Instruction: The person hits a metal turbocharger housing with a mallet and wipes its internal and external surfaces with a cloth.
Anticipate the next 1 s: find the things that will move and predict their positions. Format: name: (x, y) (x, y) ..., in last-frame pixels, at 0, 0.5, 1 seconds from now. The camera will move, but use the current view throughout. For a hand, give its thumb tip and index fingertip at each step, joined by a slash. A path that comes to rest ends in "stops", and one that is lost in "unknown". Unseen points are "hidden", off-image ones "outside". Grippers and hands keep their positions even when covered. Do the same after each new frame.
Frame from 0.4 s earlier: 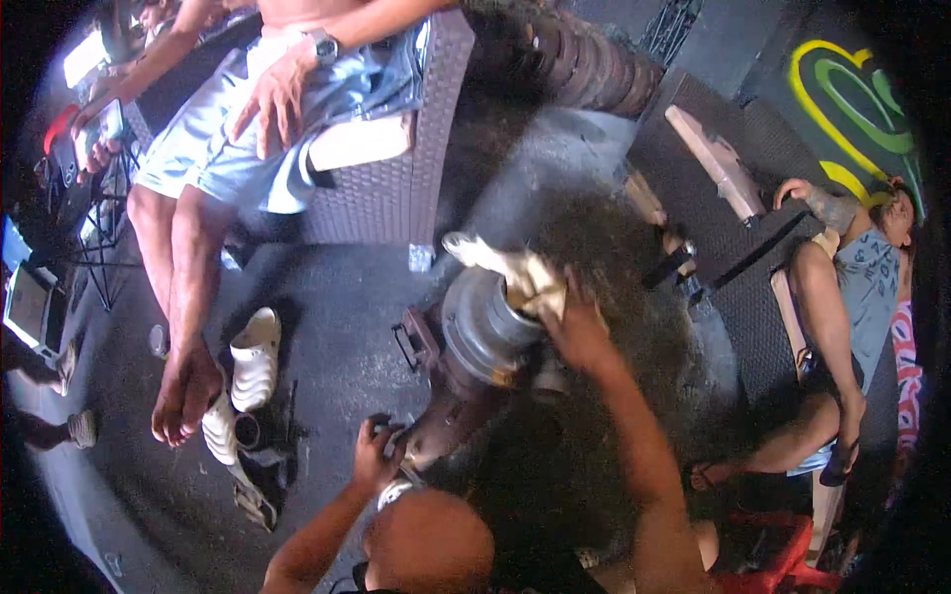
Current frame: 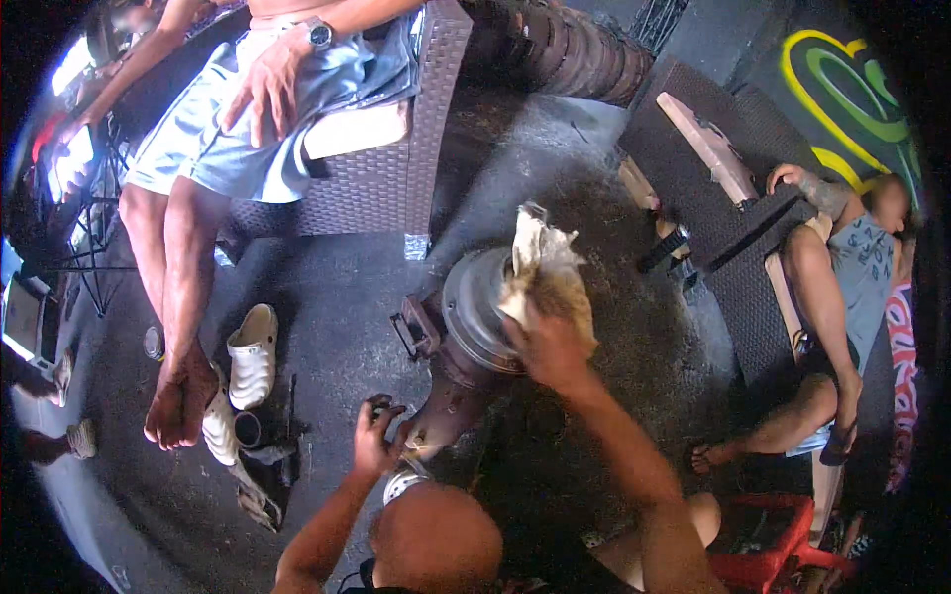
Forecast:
right hand: (494, 313)/(514, 284) (550, 316)/(543, 286) (498, 280)/(516, 276)

